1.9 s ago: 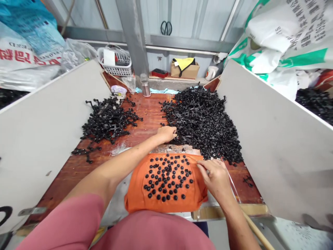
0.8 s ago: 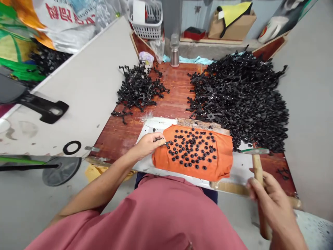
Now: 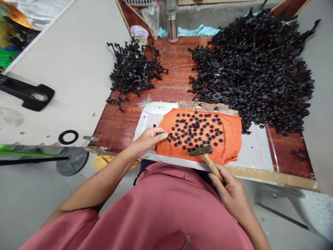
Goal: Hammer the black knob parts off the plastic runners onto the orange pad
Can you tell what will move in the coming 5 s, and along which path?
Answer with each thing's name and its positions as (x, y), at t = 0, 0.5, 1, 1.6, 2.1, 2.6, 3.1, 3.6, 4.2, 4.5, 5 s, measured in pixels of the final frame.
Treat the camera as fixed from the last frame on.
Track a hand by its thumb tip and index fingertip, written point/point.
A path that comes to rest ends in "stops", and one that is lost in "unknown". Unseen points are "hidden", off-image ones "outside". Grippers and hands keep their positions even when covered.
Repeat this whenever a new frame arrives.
green-headed hammer with wooden handle: (213, 167) (210, 171) (210, 175) (210, 176) (210, 168) (201, 158) (199, 155) (198, 162) (206, 163) (206, 164) (203, 161)
black plastic runner with knobs: (164, 135) (165, 146) (170, 146) (171, 147) (170, 147) (169, 147) (170, 147) (169, 148) (162, 153) (161, 147) (162, 152)
left hand: (171, 135)/(163, 139) (172, 144)/(164, 149) (175, 143)/(166, 149) (175, 145)/(171, 147) (176, 145)/(172, 147) (176, 142)/(171, 146) (173, 142)/(172, 146) (175, 142)/(172, 147) (163, 147)/(165, 133) (162, 143)/(157, 149) (164, 139)/(164, 148)
right hand: (210, 174)/(206, 164) (208, 177)/(203, 168) (208, 180)/(203, 170) (208, 180)/(202, 168) (210, 173)/(205, 161) (208, 165)/(202, 150) (203, 163)/(197, 144) (200, 162)/(189, 144) (206, 165)/(204, 146) (205, 167)/(201, 149) (204, 166)/(201, 148)

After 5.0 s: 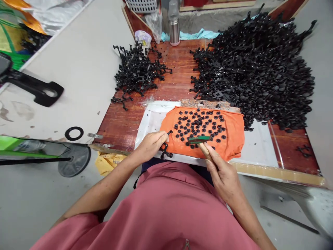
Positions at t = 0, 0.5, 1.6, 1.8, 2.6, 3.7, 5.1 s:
green-headed hammer with wooden handle: (207, 154) (206, 156) (204, 156) (204, 156) (199, 143) (198, 153) (214, 159)
black plastic runner with knobs: (165, 147) (169, 150) (169, 149) (168, 149) (170, 150) (180, 151) (176, 151)
left hand: (167, 135)/(167, 144) (172, 138)/(169, 147) (172, 138)/(168, 146) (172, 138)/(168, 146) (173, 138)/(168, 146) (178, 143)/(181, 133) (178, 141)/(172, 151)
right hand: (207, 161)/(204, 143) (206, 162)/(202, 144) (205, 162)/(200, 144) (205, 161)/(201, 145) (200, 151)/(190, 133) (185, 156)/(186, 155) (213, 164)/(208, 150)

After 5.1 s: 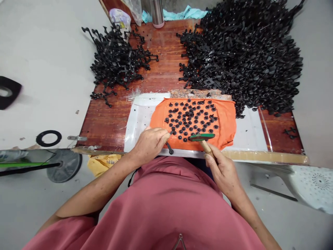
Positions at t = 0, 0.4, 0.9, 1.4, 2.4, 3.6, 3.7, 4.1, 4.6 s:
black plastic runner with knobs: (169, 146) (173, 151) (173, 151) (172, 151) (174, 150) (178, 152) stops
left hand: (169, 135)/(164, 146) (175, 140)/(168, 149) (175, 139)/(168, 149) (174, 140)/(167, 148) (173, 140)/(167, 149) (178, 141)/(173, 150) stops

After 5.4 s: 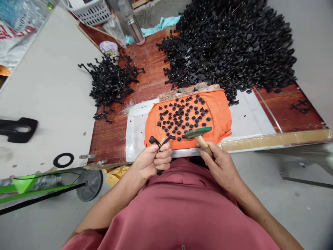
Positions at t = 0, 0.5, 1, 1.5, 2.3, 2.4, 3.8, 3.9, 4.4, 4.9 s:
green-headed hammer with wooden handle: (204, 146) (204, 146) (204, 146) (207, 147) (204, 147) (203, 146) (196, 146) (198, 145) (203, 139) (197, 145)
black plastic runner with knobs: (159, 147) (174, 151) (175, 150) (175, 151) (175, 152) (174, 152) (175, 151) (176, 151) (181, 148) (168, 141)
left hand: (170, 148)/(160, 152) (171, 141)/(163, 153) (171, 141)/(163, 152) (173, 142)/(165, 152) (174, 144)/(166, 153) (174, 144)/(166, 153) (174, 142)/(169, 151) (175, 142)/(170, 151) (180, 149)/(174, 155) (162, 140)/(159, 123)
right hand: (201, 152)/(198, 152) (201, 151)/(199, 151) (200, 152)/(196, 141) (203, 152)/(197, 140) (202, 152)/(197, 140) (202, 152)/(197, 138) (201, 152)/(188, 133) (200, 151)/(188, 133) (191, 148)/(187, 139) (182, 152)/(184, 151)

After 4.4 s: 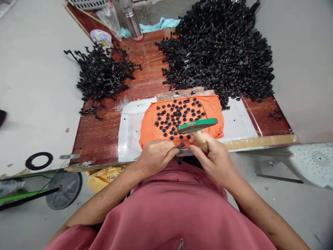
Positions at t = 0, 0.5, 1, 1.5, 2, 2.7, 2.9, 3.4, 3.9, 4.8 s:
green-headed hammer with wooden handle: (201, 140) (195, 146) (199, 150) (198, 158) (197, 156) (199, 148) (188, 140) (181, 140) (186, 141) (242, 124)
black plastic runner with knobs: (180, 149) (168, 141) (158, 148) (161, 147) (162, 147) (163, 148) (164, 147) (164, 148) (164, 148) (95, 84)
left hand: (178, 149)/(171, 155) (163, 140)/(158, 123) (161, 135)/(158, 134) (162, 133)/(156, 134) (164, 133)/(159, 135) (163, 137)/(161, 136) (163, 137)/(161, 135) (161, 139)/(160, 137) (161, 139)/(159, 137) (88, 84)/(90, 79)
right hand: (189, 148)/(185, 140) (181, 152)/(182, 151) (191, 157)/(186, 149) (198, 161)/(191, 149) (197, 161)/(191, 149) (200, 154)/(192, 138) (193, 148)/(183, 128) (188, 144)/(174, 127) (188, 145)/(172, 129) (230, 126)/(232, 129)

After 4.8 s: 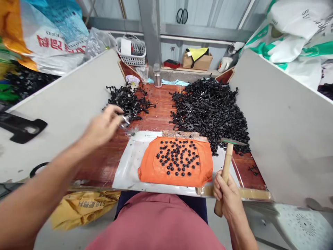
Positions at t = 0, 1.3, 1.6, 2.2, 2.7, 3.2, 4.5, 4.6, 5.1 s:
green-headed hammer with wooden handle: (225, 174) (224, 170) (207, 150) (181, 158) (174, 153) (194, 162) stops
black plastic runner with knobs: hidden (176, 121) (177, 146) (168, 179) (154, 178) (148, 163) (145, 164) (148, 163) (157, 161)
left hand: (121, 120)/(122, 116) (180, 115)/(173, 114) (178, 135)/(176, 132) (172, 174)/(171, 177) (159, 165)/(154, 178) (154, 161)/(154, 162) (150, 155)/(145, 165) (152, 155)/(147, 165) (155, 161)/(160, 159)
right hand: (216, 173)/(218, 176) (216, 169)/(215, 171) (201, 155)/(197, 152) (174, 171)/(174, 174) (168, 169)/(167, 167) (192, 174)/(192, 178) stops

